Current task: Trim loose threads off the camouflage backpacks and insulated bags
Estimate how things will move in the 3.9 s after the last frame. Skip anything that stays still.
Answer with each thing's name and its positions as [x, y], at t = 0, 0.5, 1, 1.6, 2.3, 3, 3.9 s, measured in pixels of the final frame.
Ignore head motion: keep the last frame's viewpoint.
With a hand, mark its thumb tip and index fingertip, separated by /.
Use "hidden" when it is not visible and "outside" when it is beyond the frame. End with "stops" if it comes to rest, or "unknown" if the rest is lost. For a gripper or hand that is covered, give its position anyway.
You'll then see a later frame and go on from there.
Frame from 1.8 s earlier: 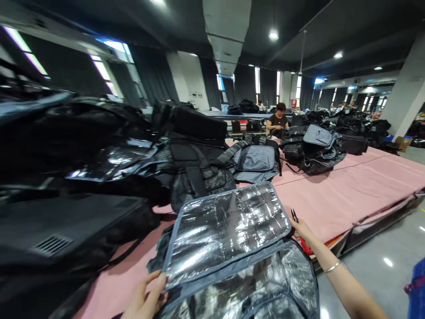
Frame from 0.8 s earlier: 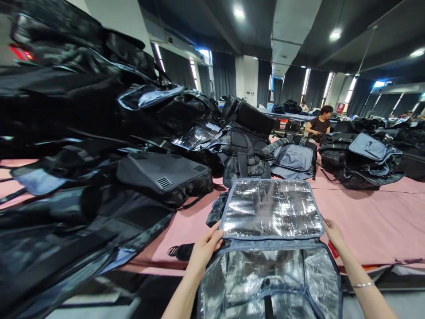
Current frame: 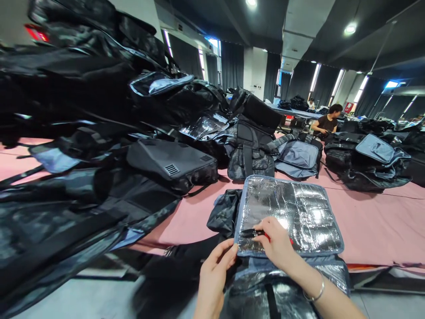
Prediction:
camouflage backpack with foil and gray lining: [279, 253] [280, 258] [279, 256] [278, 259] [279, 265] [275, 255] [276, 256]
red-handled thread snips: [258, 234] [254, 232] [262, 227] [253, 230] [264, 220] [272, 221] [271, 236]
left hand: [238, 246]/[237, 243] [238, 248]/[236, 244] [238, 246]/[234, 241] [235, 248]/[237, 238] [234, 251]/[240, 243] [234, 242]/[233, 246] [238, 235]/[237, 238]
right hand: [258, 236]/[253, 231] [256, 235]/[251, 231] [258, 230]/[255, 227] [255, 229]/[252, 228] [239, 231]/[238, 231] [270, 228]/[269, 221] [279, 240]/[272, 241]

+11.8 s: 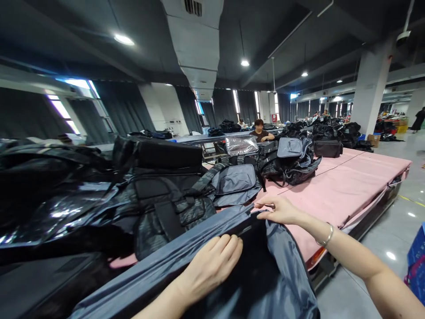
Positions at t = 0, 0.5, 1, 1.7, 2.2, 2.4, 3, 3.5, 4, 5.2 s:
camouflage backpack with foil and gray lining: [229, 270] [233, 271] [231, 272] [236, 273] [236, 274] [236, 276] [232, 283] [233, 275] [238, 272] [243, 269]
red-handled thread snips: [267, 208] [268, 209] [268, 211] [272, 209] [275, 218] [269, 219] [329, 268] [329, 269] [326, 247] [334, 250]
left hand: [232, 250]/[241, 245] [259, 235]/[262, 235] [250, 214]/[251, 218] [256, 225]/[257, 228] [248, 220]/[245, 229] [247, 220]/[244, 230] [264, 246]/[266, 249] [306, 269]/[307, 273] [303, 258]/[301, 267] [323, 270]/[314, 271]
right hand: [259, 216]/[254, 213] [257, 218]/[257, 217] [257, 218]/[260, 217] [267, 216]/[266, 207] [265, 227]/[269, 225] [262, 228]/[266, 228] [319, 283]/[308, 268] [320, 266]/[318, 274] [323, 255]/[321, 247] [330, 254]/[327, 250]

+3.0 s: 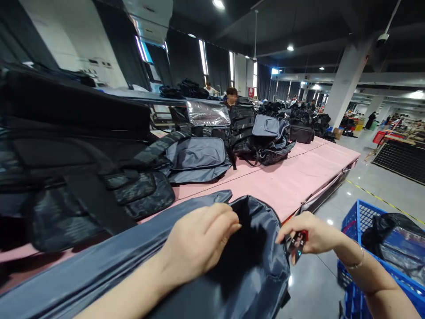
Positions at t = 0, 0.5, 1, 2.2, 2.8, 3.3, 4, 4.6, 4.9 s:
camouflage backpack with foil and gray lining: [189, 270] [191, 260] [198, 256] [204, 253] [209, 247] [213, 247] [206, 259] [198, 271] [176, 283]
red-handled thread snips: [298, 242] [296, 242] [296, 224] [302, 225] [305, 243] [313, 244] [298, 272] [303, 272] [289, 257]
left hand: [234, 226]/[235, 229] [275, 244]/[275, 248] [273, 235]/[270, 243] [292, 244]/[282, 245] [292, 245]/[284, 249] [297, 248]/[285, 259] [292, 244]/[280, 258] [290, 276]/[276, 287] [267, 283]/[249, 299]
right hand: [288, 256]/[278, 244] [288, 240]/[285, 247] [293, 231]/[292, 224] [299, 229]/[296, 226] [303, 251]/[300, 242] [305, 246]/[298, 232] [285, 280]/[304, 285] [288, 260]/[296, 271] [277, 246]/[285, 256]

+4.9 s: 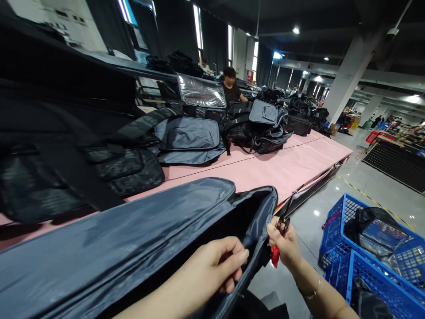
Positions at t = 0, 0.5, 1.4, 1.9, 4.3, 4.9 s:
camouflage backpack with foil and gray lining: [166, 253] [180, 249] [115, 278] [130, 274] hidden hidden
red-handled thread snips: [280, 236] [290, 254] [257, 249] [244, 275] [244, 287] [251, 283]
right hand: [269, 226]/[275, 236] [277, 242]/[283, 251] [251, 255]/[252, 244] [238, 288]/[245, 271] [241, 300]/[249, 291] [247, 301]/[251, 285]

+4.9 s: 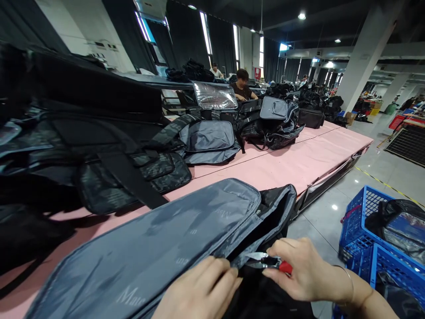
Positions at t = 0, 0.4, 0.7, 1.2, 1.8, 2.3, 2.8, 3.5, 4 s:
camouflage backpack with foil and gray lining: hidden [189, 256] [191, 256] [189, 258] [187, 263] [186, 266] [145, 313] [134, 317] [146, 283]
red-handled thread snips: [271, 262] [275, 261] [276, 262] [266, 259] hidden hidden [260, 252] [283, 265] [300, 274]
right hand: [269, 276]/[272, 265] [272, 272]/[274, 262] [273, 273]/[275, 262] [268, 271]/[276, 268] [264, 269]/[271, 270] [262, 267]/[269, 262] [260, 256]/[269, 257] unknown

